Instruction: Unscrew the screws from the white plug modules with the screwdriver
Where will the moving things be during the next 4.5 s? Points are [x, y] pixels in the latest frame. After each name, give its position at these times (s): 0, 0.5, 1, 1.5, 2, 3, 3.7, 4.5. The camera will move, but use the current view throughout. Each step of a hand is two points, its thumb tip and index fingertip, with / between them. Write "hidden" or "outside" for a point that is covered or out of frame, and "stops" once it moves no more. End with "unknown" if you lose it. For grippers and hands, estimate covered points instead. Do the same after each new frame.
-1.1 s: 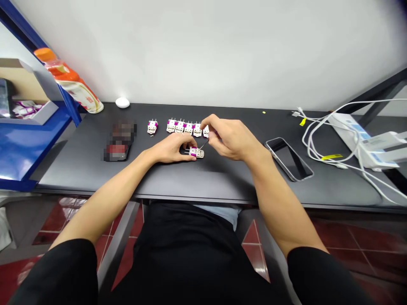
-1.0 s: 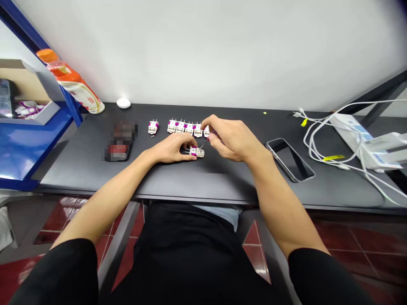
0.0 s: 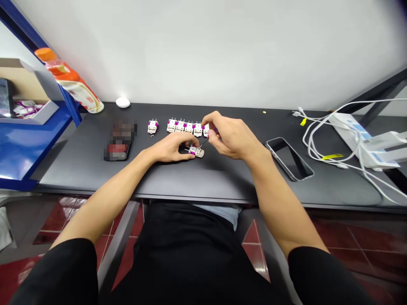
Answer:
right hand: [209, 132]/[202, 126] [210, 130]/[202, 124] [207, 134]/[199, 129] [202, 135]/[197, 135] [204, 136]/[198, 137] [205, 140]/[198, 137] [206, 135]/[199, 135] [205, 135]/[201, 136]

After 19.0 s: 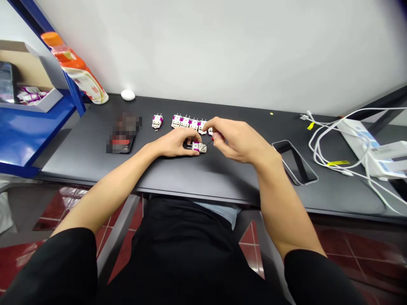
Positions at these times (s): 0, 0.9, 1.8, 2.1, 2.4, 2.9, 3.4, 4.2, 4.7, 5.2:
white and purple plug module: [199, 147] [199, 148] [199, 147] [199, 148] [200, 149] [199, 149] [192, 140] [174, 137] [171, 136] [164, 127]
small purple screwdriver: [214, 138] [215, 138] [215, 137] [215, 139] [215, 139] [224, 121] [221, 118] [203, 139] [193, 143] [190, 144]
left hand: [198, 154]/[199, 146] [198, 154]/[200, 146] [198, 153]/[200, 146] [198, 157]/[200, 151] [197, 152]/[200, 153] [196, 154]/[199, 144] [186, 139]/[199, 144] [172, 141]/[182, 137] [172, 144]/[177, 133] [165, 134]/[172, 120]
right hand: [216, 136]/[203, 134] [212, 135]/[207, 135] [216, 138]/[205, 134] [215, 135]/[205, 133] [210, 133]/[205, 132] [208, 124]/[212, 126] [210, 117]/[215, 126] [198, 141]/[196, 143] [185, 149]/[188, 149] [184, 147]/[186, 151]

